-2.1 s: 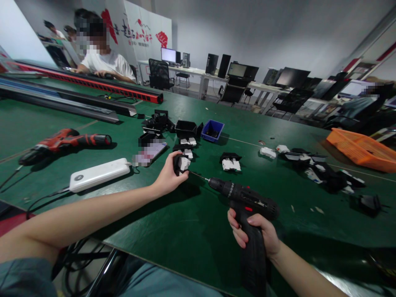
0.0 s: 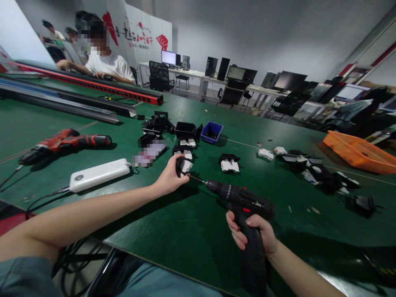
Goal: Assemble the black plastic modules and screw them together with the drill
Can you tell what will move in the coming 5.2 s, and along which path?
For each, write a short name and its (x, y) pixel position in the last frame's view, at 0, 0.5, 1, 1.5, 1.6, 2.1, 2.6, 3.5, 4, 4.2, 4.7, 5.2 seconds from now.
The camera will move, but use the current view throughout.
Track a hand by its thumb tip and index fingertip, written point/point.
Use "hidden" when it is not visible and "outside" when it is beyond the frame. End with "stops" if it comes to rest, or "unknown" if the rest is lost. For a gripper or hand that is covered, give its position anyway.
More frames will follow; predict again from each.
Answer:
black cordless drill: (246, 210) (245, 209) (246, 210) (246, 209) (246, 209) (246, 209) (246, 209) (246, 209) (246, 209) (248, 208) (295, 201) (270, 195)
black and white plastic module: (184, 167) (184, 166) (184, 167) (184, 167) (184, 167) (184, 166) (184, 166) (184, 166) (184, 167) (185, 166) (210, 160) (212, 158)
left hand: (187, 175)/(185, 156) (187, 175)/(185, 156) (188, 175)/(185, 156) (187, 175)/(185, 156) (187, 175)/(185, 156) (187, 175)/(184, 156) (187, 175)/(184, 156) (187, 174)/(184, 156) (188, 175)/(185, 156) (188, 175)/(186, 154) (206, 169)/(216, 154) (208, 165)/(220, 152)
right hand: (247, 220)/(234, 221) (247, 219)/(233, 220) (247, 220)/(234, 221) (248, 220)/(234, 221) (248, 220)/(234, 221) (247, 219)/(234, 220) (248, 219)/(234, 220) (247, 220)/(234, 221) (246, 219)/(235, 221) (249, 219)/(236, 220) (278, 206)/(277, 197) (270, 203)/(275, 199)

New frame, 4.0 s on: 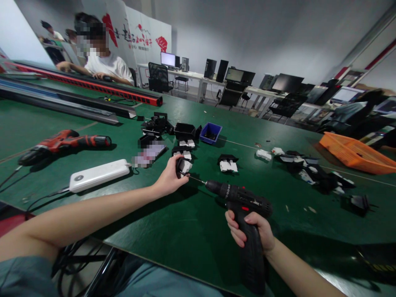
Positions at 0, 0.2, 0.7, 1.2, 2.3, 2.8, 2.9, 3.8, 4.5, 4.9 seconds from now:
black cordless drill: (244, 208) (246, 207) (291, 199) (268, 195) (268, 203) stops
black and white plastic module: (184, 167) (184, 166) (209, 160) (211, 158) (207, 157) stops
black and white plastic module: (186, 154) (186, 154) hidden hidden (179, 150) (189, 164) (196, 175) (208, 193) (208, 185) (208, 184)
left hand: (187, 175)/(184, 156) (187, 175)/(185, 155) (205, 169)/(215, 154) (207, 165)/(219, 153) (191, 237)/(188, 232) (184, 184)/(188, 179) (186, 181)/(189, 173) (190, 167)/(193, 164) (189, 165)/(192, 162) (197, 182)/(200, 166)
right hand: (244, 217)/(233, 219) (247, 217)/(234, 218) (275, 204)/(274, 196) (268, 203)/(273, 198) (168, 155)/(185, 142) (186, 173)/(191, 153) (192, 184)/(198, 162) (200, 202)/(211, 177) (205, 197)/(209, 174) (203, 198)/(209, 173)

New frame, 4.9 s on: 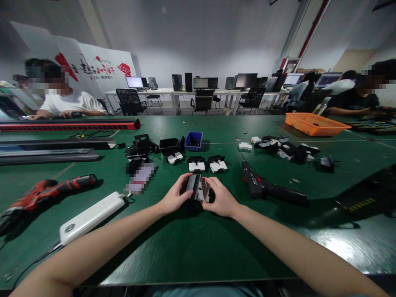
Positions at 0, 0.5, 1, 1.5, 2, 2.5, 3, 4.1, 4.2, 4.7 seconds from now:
black and white plastic module: (204, 189) (199, 204) (196, 223) (198, 224) (193, 197) (192, 187) (194, 190) (199, 211) stops
black plastic cover plate: (191, 186) (191, 200) hidden hidden hidden hidden hidden hidden hidden hidden
left hand: (194, 190)/(193, 174) (203, 211)/(202, 192) (195, 232)/(209, 222) (198, 238)/(205, 225) (199, 213)/(199, 187) (202, 199)/(194, 182) (202, 201)/(196, 179) (199, 226)/(208, 197) stops
right hand: (203, 203)/(202, 178) (198, 222)/(196, 196) (202, 186)/(201, 184) (190, 183)/(191, 183) (210, 176)/(209, 179) (198, 192)/(201, 191) (197, 195)/(201, 191) (206, 181)/(203, 180) stops

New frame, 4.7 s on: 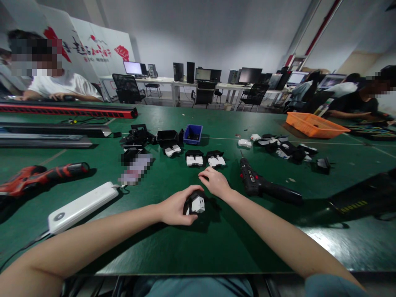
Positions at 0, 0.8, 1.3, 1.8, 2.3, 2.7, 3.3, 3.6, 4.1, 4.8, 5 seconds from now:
black and white plastic module: (196, 203) (196, 203) (195, 202) (180, 175) (182, 174) (185, 175) (185, 176) (185, 176) (185, 176) (181, 174) (180, 173)
left hand: (194, 218)/(204, 191) (194, 217)/(204, 190) (195, 216)/(204, 190) (187, 180)/(183, 167) (188, 180)/(183, 165) (190, 183)/(186, 166) (190, 183)/(186, 166) (190, 183)/(186, 166) (190, 184)/(187, 167) (187, 180)/(183, 166) (186, 179)/(182, 165)
right hand: (201, 177)/(199, 177) (201, 174)/(198, 175) (199, 177)/(197, 177) (200, 177)/(200, 177) (194, 183)/(194, 183) (193, 183)/(193, 184) (193, 185)/(192, 188) (193, 184)/(193, 186) (192, 194)/(199, 202) (161, 232)/(162, 220) (159, 228)/(162, 223)

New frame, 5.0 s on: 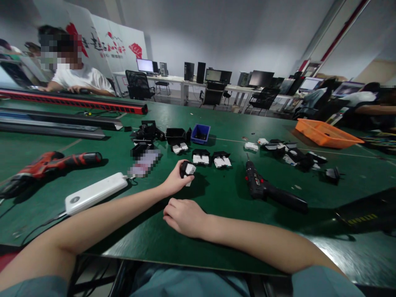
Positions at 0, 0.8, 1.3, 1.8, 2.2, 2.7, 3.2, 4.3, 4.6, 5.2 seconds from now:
black cordless drill: (262, 189) (262, 189) (262, 189) (258, 186) (256, 185) (269, 175) (240, 191) stops
black and white plastic module: (187, 170) (189, 172) (190, 171) (190, 172) (186, 168) (182, 165) (181, 163) (183, 164) stops
left hand: (193, 176)/(190, 162) (192, 181)/(192, 163) (193, 181)/(191, 163) (194, 179)/(191, 163) (192, 173)/(187, 163) (188, 169)/(183, 161) (187, 168)/(181, 157) (188, 169)/(183, 158) stops
right hand: (165, 219)/(168, 215) (194, 179)/(190, 179) (192, 178)/(196, 177) (267, 186)/(261, 175) (258, 191)/(259, 182) (259, 183)/(253, 177) (242, 201)/(230, 199) (242, 202)/(233, 203) (243, 202)/(232, 202) (244, 205)/(232, 205)

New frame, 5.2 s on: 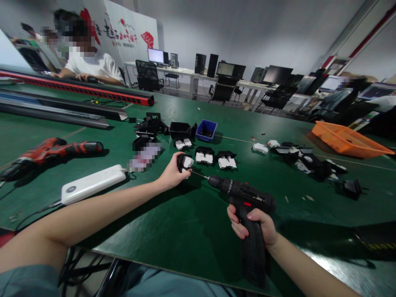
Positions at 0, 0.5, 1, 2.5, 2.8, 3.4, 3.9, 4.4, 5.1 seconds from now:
black cordless drill: (247, 203) (246, 203) (248, 203) (267, 190) (269, 188) (271, 193) stops
black and white plastic module: (186, 163) (186, 164) (186, 164) (177, 158) stops
black and white plastic module: (226, 160) (226, 160) (226, 160) (226, 160) (226, 160) (223, 157) (221, 154) (207, 165) (220, 163)
left hand: (191, 171)/(186, 155) (191, 172)/(187, 155) (191, 172)/(187, 155) (190, 184)/(198, 178) (197, 199)/(201, 197) (194, 199)/(199, 198) (193, 199)/(196, 199) (192, 177)/(192, 167) (188, 167)/(194, 163)
right hand: (248, 215)/(235, 214) (249, 215)/(235, 214) (248, 215)/(236, 214) (267, 194)/(269, 189) (271, 195)/(269, 184) (214, 155)/(225, 150) (215, 157)/(223, 147) (201, 173)/(207, 155) (216, 167)/(223, 159)

